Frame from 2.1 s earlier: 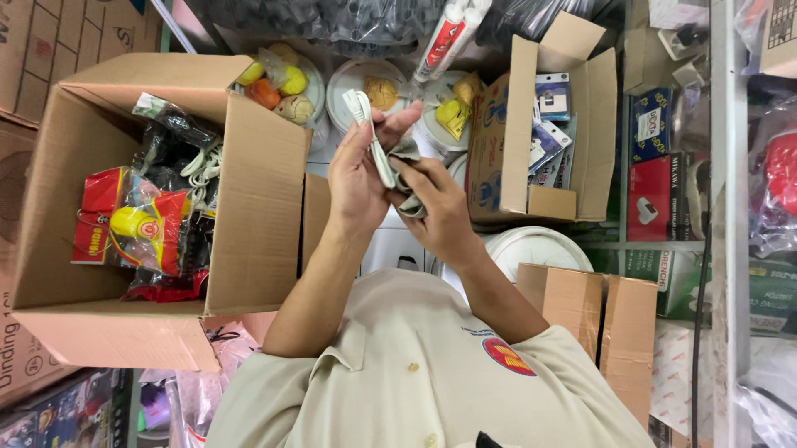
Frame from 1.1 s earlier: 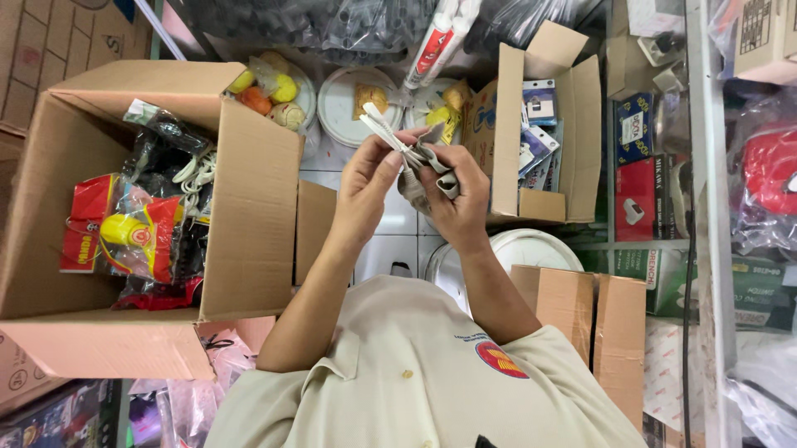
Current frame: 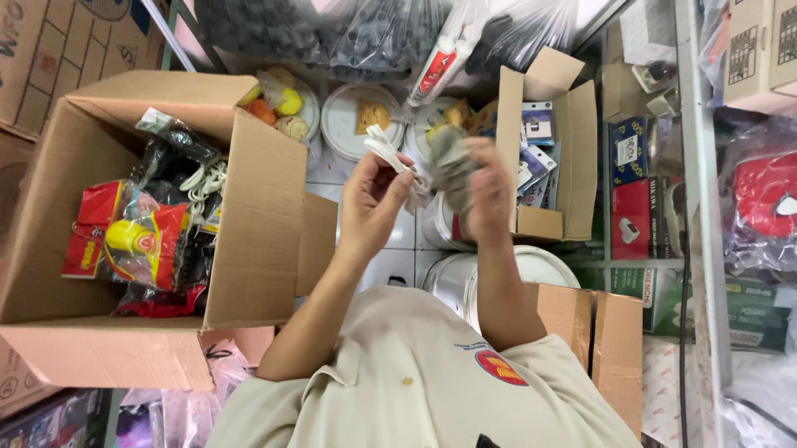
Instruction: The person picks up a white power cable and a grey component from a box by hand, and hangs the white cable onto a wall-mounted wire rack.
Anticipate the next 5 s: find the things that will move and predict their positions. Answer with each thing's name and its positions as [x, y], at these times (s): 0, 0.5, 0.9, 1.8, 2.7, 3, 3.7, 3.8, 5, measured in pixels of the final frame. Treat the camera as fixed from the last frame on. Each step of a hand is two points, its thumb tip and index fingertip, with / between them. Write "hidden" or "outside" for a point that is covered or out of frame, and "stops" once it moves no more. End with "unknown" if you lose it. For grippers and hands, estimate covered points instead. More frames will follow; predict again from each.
white power cable bundle: [391, 157] [409, 170] [389, 152] [403, 156] [427, 154] [443, 167] [434, 170] [426, 163] [470, 110]
crumpled grey cloth: [452, 168] [452, 183] [445, 177] [446, 180] [437, 139] [508, 137] [459, 192] [459, 188] [506, 175]
left hand: [408, 174]/[408, 163] [430, 184]/[430, 170] [422, 175]/[413, 158] [423, 181]/[420, 165] [434, 194]/[437, 175] [436, 187]/[427, 188] [428, 185]/[425, 197] [417, 178]/[424, 179] [471, 133]/[479, 119]
right hand: [469, 169]/[466, 154] [456, 175]/[465, 165] [430, 191]/[442, 170] [432, 184]/[442, 172] [446, 171]/[449, 145] [540, 127]/[520, 118] [461, 172]/[456, 154] [451, 176]/[454, 163] [518, 164]/[515, 163]

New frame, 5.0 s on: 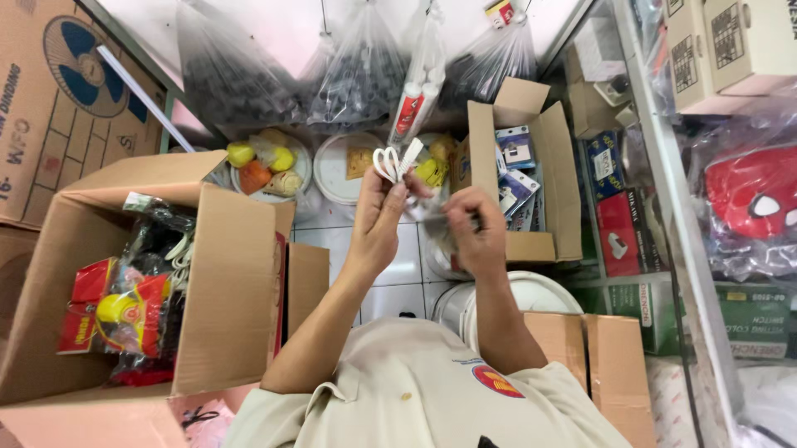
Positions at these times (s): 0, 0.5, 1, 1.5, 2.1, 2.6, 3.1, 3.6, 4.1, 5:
white power cable bundle: [396, 165] [439, 98] outside outside outside outside outside outside outside hidden
crumpled grey cloth: [446, 221] [456, 175] [393, 105] [413, 27] outside outside outside outside outside [206, 146]
left hand: [400, 187]/[407, 173] [433, 119]/[437, 101] [379, 44]/[387, 25] outside outside outside outside outside outside [212, 171]/[144, 126]
right hand: [454, 210]/[455, 208] [470, 151]/[463, 146] [410, 103]/[407, 81] [398, 21]/[414, 9] outside outside outside outside outside [204, 158]/[197, 135]

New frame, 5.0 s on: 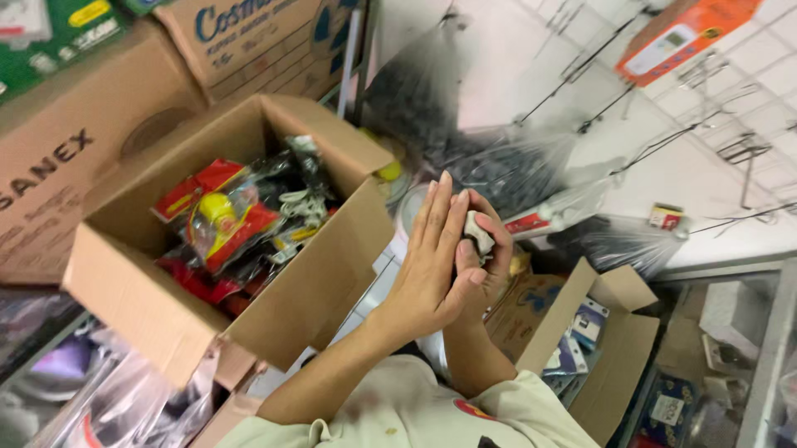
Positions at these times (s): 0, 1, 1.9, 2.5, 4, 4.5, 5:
white power cable bundle: [299, 204] [299, 215] [328, 210] [327, 205] [516, 299] [545, 296] [537, 276]
crumpled grey cloth: [478, 236] [312, 211] [320, 219] [313, 274] [665, 370] [643, 331] [653, 314]
left hand: [481, 272]/[460, 196] [284, 249]/[287, 236] [310, 206]/[311, 204] [258, 239]/[283, 229] [589, 346]/[585, 342] [617, 327]/[614, 320] [604, 296]/[603, 297]
right hand: [466, 243]/[478, 223] [318, 223]/[298, 205] [319, 217]/[316, 204] [284, 271]/[292, 256] [709, 371]/[699, 361] [662, 331]/[657, 318] [684, 309]/[671, 305]

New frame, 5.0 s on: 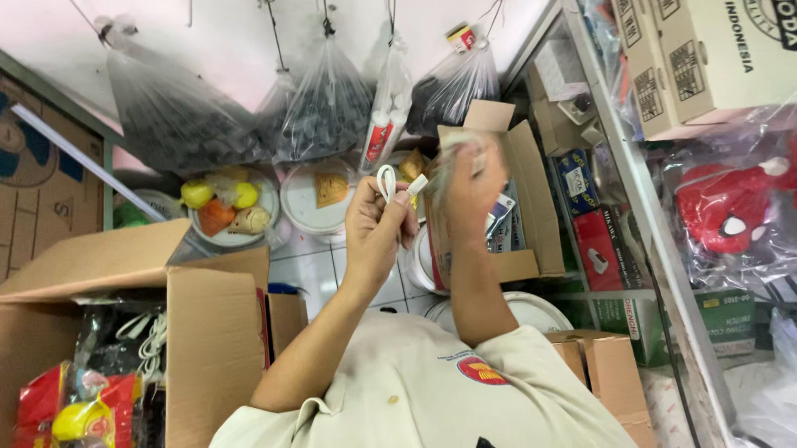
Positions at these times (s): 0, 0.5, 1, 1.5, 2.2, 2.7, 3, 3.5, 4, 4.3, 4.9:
white power cable bundle: [392, 189] [393, 194] [398, 197] [355, 187] [354, 183] [356, 184] [374, 190] [380, 195] [374, 209] [370, 202] [366, 211]
crumpled grey cloth: [453, 164] [446, 177] [422, 190] [406, 212] [402, 197] [411, 187] [406, 192] [431, 185] [406, 195] [429, 203] [400, 203]
left hand: [401, 194]/[402, 193] [402, 201]/[400, 196] [405, 209]/[402, 199] [368, 189]/[379, 163] [355, 190]/[356, 182] [368, 189]/[374, 184] [378, 195]/[370, 192] [384, 207]/[370, 182] [387, 207]/[373, 186] [380, 205]/[378, 183] [376, 209]/[383, 221]
right hand: [466, 141]/[460, 143] [458, 152]/[445, 151] [418, 168]/[412, 170] [405, 209]/[408, 199] [393, 190]/[399, 181] [420, 180]/[430, 154] [394, 188]/[404, 178] [429, 162]/[430, 156] [406, 199]/[407, 179] [438, 187]/[442, 177] [386, 204]/[396, 188]

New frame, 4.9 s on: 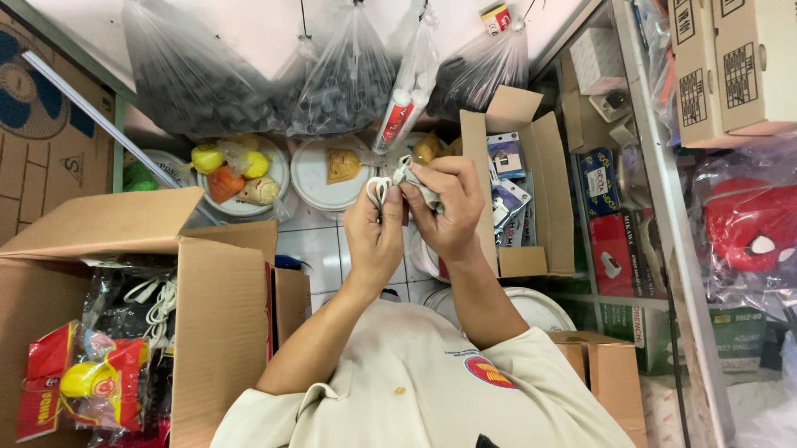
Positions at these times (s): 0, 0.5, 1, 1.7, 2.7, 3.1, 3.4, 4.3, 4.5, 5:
white power cable bundle: [384, 189] [386, 182] [471, 164] [460, 124] outside outside outside outside outside outside
crumpled grey cloth: [421, 184] [456, 180] [496, 190] [495, 158] outside outside outside outside outside outside
left hand: [395, 188]/[401, 201] [397, 181]/[400, 198] [446, 188]/[446, 162] [501, 107]/[498, 98] outside outside outside outside outside outside
right hand: [406, 183]/[418, 167] [441, 164]/[446, 158] [525, 161]/[520, 162] [471, 162]/[484, 127] outside outside outside outside outside outside

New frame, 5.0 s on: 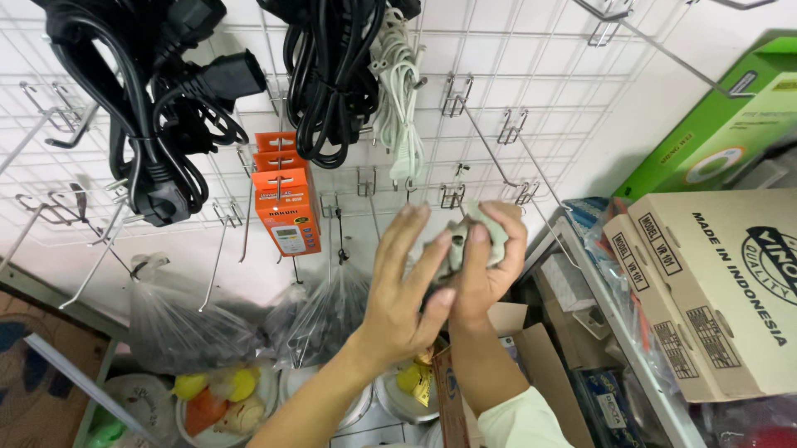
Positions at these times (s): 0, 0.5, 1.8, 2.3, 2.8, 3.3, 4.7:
crumpled grey cloth: [463, 240] [386, 401] outside outside outside outside outside
left hand: [449, 287]/[442, 232] [376, 411]/[388, 390] outside outside outside outside outside
right hand: [476, 228]/[484, 210] [410, 420]/[399, 350] outside outside outside outside outside

